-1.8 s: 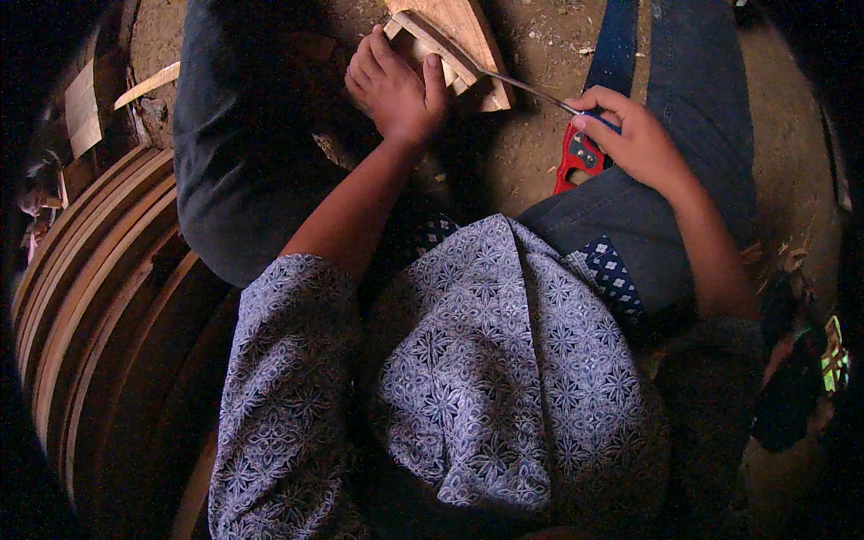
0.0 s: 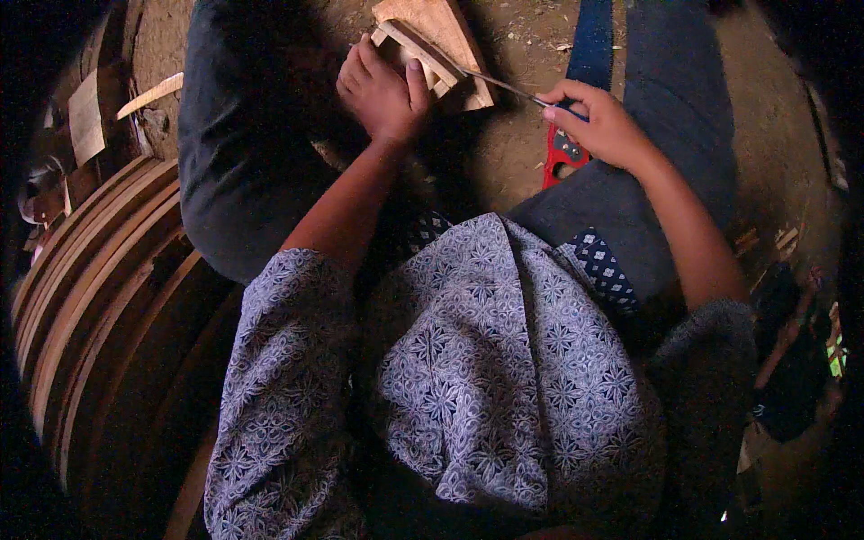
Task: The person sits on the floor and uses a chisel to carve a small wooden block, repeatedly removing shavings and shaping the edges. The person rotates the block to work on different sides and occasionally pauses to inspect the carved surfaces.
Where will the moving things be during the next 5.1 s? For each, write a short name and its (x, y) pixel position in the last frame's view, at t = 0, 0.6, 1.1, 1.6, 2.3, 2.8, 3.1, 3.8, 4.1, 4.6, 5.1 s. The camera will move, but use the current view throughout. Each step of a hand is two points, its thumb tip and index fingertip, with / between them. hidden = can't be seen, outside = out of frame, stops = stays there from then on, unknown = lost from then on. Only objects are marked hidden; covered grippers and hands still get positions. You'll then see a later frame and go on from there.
small wooden block with raised rim: (419, 58) (409, 51) (436, 66) (463, 84) (462, 129) (467, 126) (461, 71) (459, 63) (460, 65) (436, 64) (420, 58)
blue-handled chisel: (540, 101) (520, 94) (578, 92) (585, 70) (570, 62) (529, 93) (605, 59) (586, 7) (564, 22) (604, 21) (559, 28)
left hand: (415, 63)/(366, 39) (415, 57)/(359, 32) (481, 102)/(397, 28) (480, 101)/(448, 76) (463, 181)/(448, 138) (475, 178)/(454, 135) (468, 135)/(450, 76) (456, 115)/(444, 77) (457, 115)/(444, 78) (444, 105)/(430, 74) (424, 89)/(414, 58)
right hand: (545, 111)/(545, 105) (533, 111)/(524, 91) (603, 134)/(587, 95) (641, 88)/(626, 83) (685, 33)/(670, 95) (586, 40)/(572, 86) (705, 27)/(693, 87) outside/(654, 21) outside/(610, 12) outside/(643, 22) outside/(566, 6)

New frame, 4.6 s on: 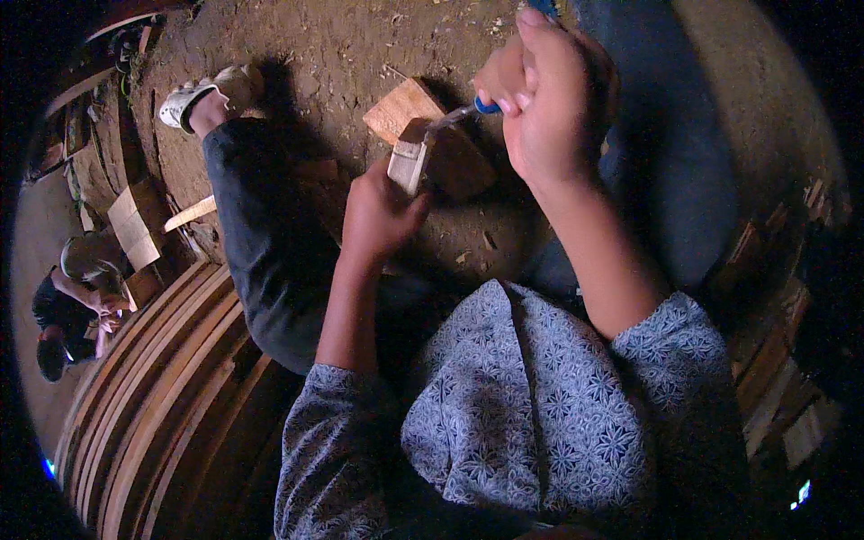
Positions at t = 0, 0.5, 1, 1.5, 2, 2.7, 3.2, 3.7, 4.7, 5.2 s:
small wooden block with raised rim: (410, 158) (397, 154) (380, 147) (431, 144) (429, 153) (425, 176) (439, 168) (438, 167) (398, 158) (432, 173)
blue-handled chisel: (483, 105) (478, 105) (508, 153) (503, 180) (507, 191) (518, 180) (509, 182) (534, 166) (507, 171) (512, 162)
left hand: (427, 192)/(409, 167) (410, 181)/(393, 155) (388, 154)/(359, 134) (406, 137)/(360, 128) (446, 145)/(383, 116) (455, 161)/(410, 123) (474, 181)/(392, 133) (488, 207)/(400, 126) (382, 165)/(319, 138) (388, 147)/(369, 115)
right hand: (532, 6)/(523, 78) (469, 35)/(478, 77) (509, 155)/(509, 143) (520, 208)/(511, 166) (502, 209)/(498, 197) (518, 195)/(506, 184) (510, 198)/(497, 190) (525, 183)/(520, 169) (499, 208)/(498, 184) (513, 190)/(507, 175)

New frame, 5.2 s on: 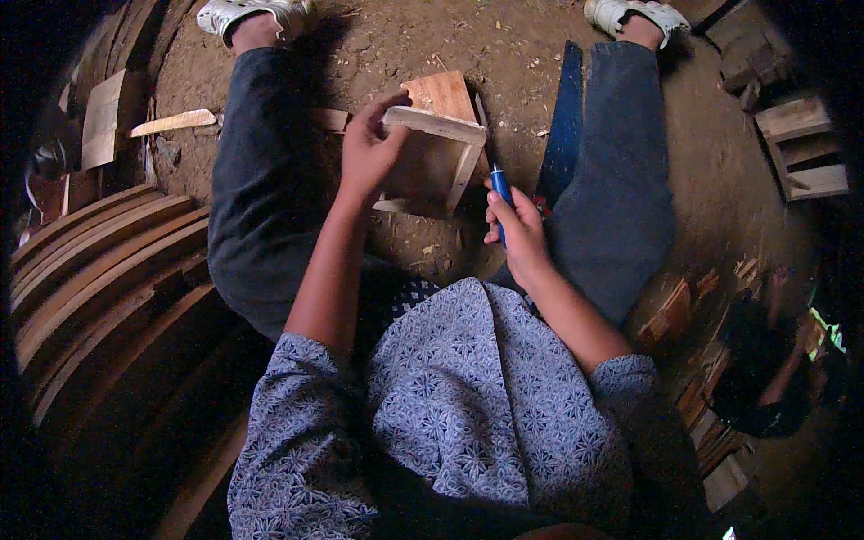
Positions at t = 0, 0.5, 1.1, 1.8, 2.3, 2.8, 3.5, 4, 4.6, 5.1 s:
small wooden block with raised rim: (432, 162) (432, 159) (449, 156) (433, 145) (435, 154) (437, 159) (431, 160) stops
blue-handled chisel: (497, 175) (506, 166) (516, 165) (549, 153) (575, 121) (548, 107) (574, 112) (540, 92) (530, 88) (543, 92)
left hand: (408, 127)/(401, 96) (465, 201)/(397, 133) (447, 189)/(445, 141) (413, 167)/(403, 150) (421, 180)/(406, 155) (434, 181)/(414, 162) (441, 196)/(426, 172) stops
right hand: (493, 196)/(487, 186) (499, 200)/(512, 164) (519, 197)/(516, 168) (550, 157)/(554, 138) (651, 75)/(622, 98) (564, 69)/(561, 99) (579, 77)/(580, 110) (535, 61)/(531, 85) (524, 47)/(526, 79) (527, 57)/(532, 87)

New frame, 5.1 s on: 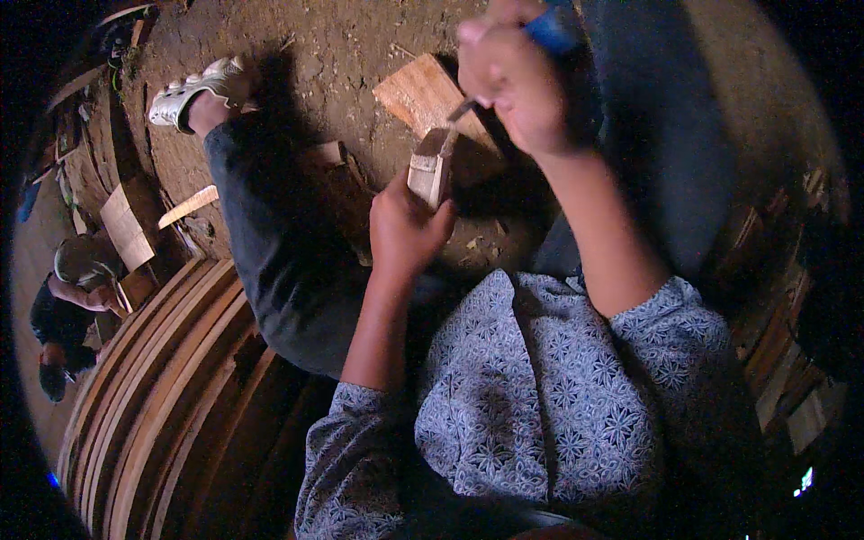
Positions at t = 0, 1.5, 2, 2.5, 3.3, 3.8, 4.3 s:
blue-handled chisel: (499, 78) (454, 92) (488, 85) (503, 83) (516, 72) (552, 75) (488, 98)
right hand: (455, 43)/(484, 76) (404, 89)/(430, 99) (427, 71)/(455, 97) (442, 63)/(467, 95) (446, 51)/(468, 81) (533, 20)/(561, 62) (451, 67)/(474, 89)

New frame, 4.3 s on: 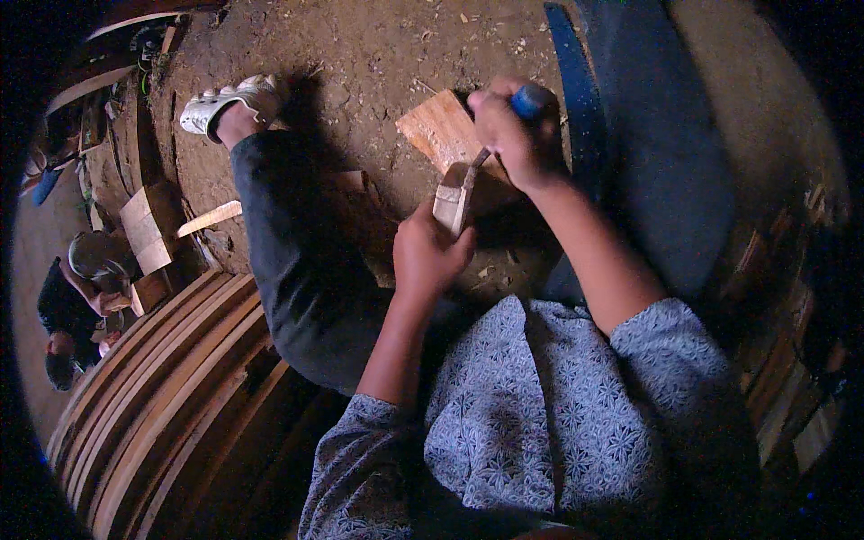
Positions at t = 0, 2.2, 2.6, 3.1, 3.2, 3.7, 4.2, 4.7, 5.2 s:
small wooden block with raised rim: (454, 198) (453, 190) (453, 191) (450, 194) (450, 194) (453, 192) (452, 195) (432, 188) (460, 213)
blue-handled chisel: (505, 127) (538, 114) (502, 123) (503, 126) (515, 124) (526, 111) (502, 130) (484, 143) (489, 145)
left hand: (469, 227)/(449, 209) (470, 225)/(450, 203) (467, 222)/(449, 203) (468, 222)/(451, 200) (467, 222)/(449, 200) (468, 222)/(449, 204) (469, 221)/(449, 200) (467, 233)/(443, 235) (493, 257)/(461, 232)
right hand: (472, 98)/(492, 119) (518, 71)/(526, 104) (475, 98)/(487, 115) (474, 89)/(493, 118) (488, 83)/(511, 117) (489, 84)/(514, 111) (473, 90)/(495, 116) (458, 151)/(442, 146) (462, 163)/(435, 168)

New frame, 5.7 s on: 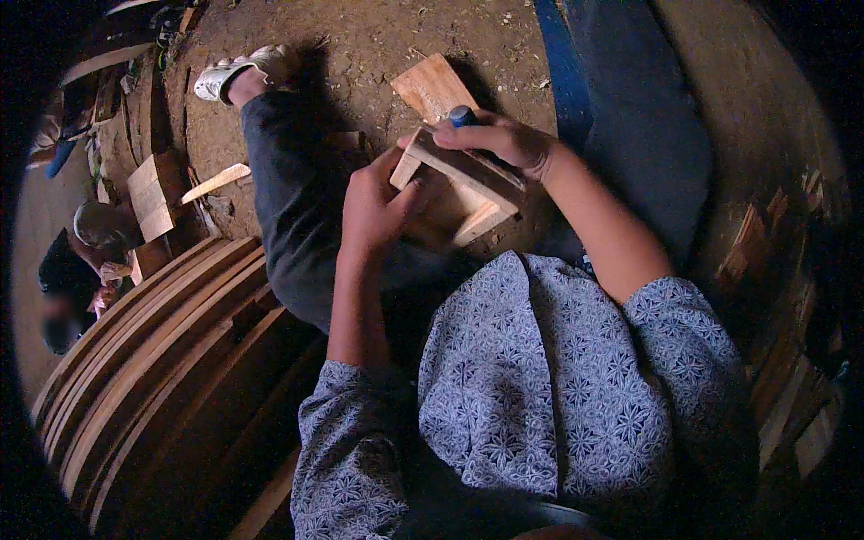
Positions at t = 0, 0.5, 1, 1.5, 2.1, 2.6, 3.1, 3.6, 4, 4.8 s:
small wooden block with raised rim: (456, 186) (420, 157) (433, 156) (434, 155) (440, 152) (441, 154) (446, 154) (443, 155) (449, 165) (438, 151)
blue-handled chisel: (463, 119) (524, 76) (461, 67) (462, 28) (448, 43) (468, 53) (481, 46) (476, 48) (459, 51) (474, 59)
left hand: (418, 175)/(402, 149) (422, 185)/(390, 169) (441, 181)/(399, 172) (446, 173)/(404, 174) (440, 171)/(406, 170) (436, 176)/(408, 169) (425, 182)/(409, 168) (418, 184)/(405, 173) (446, 199)/(433, 151) (434, 188)/(407, 149)
right hand: (439, 126)/(430, 141) (502, 19)/(517, 64) outside/(440, 8) outside/(437, 21) (401, 37)/(424, 58) (420, 35)/(446, 55) (433, 24)/(453, 49) (420, 36)/(437, 50) (422, 42)/(443, 63) (420, 26)/(460, 54)

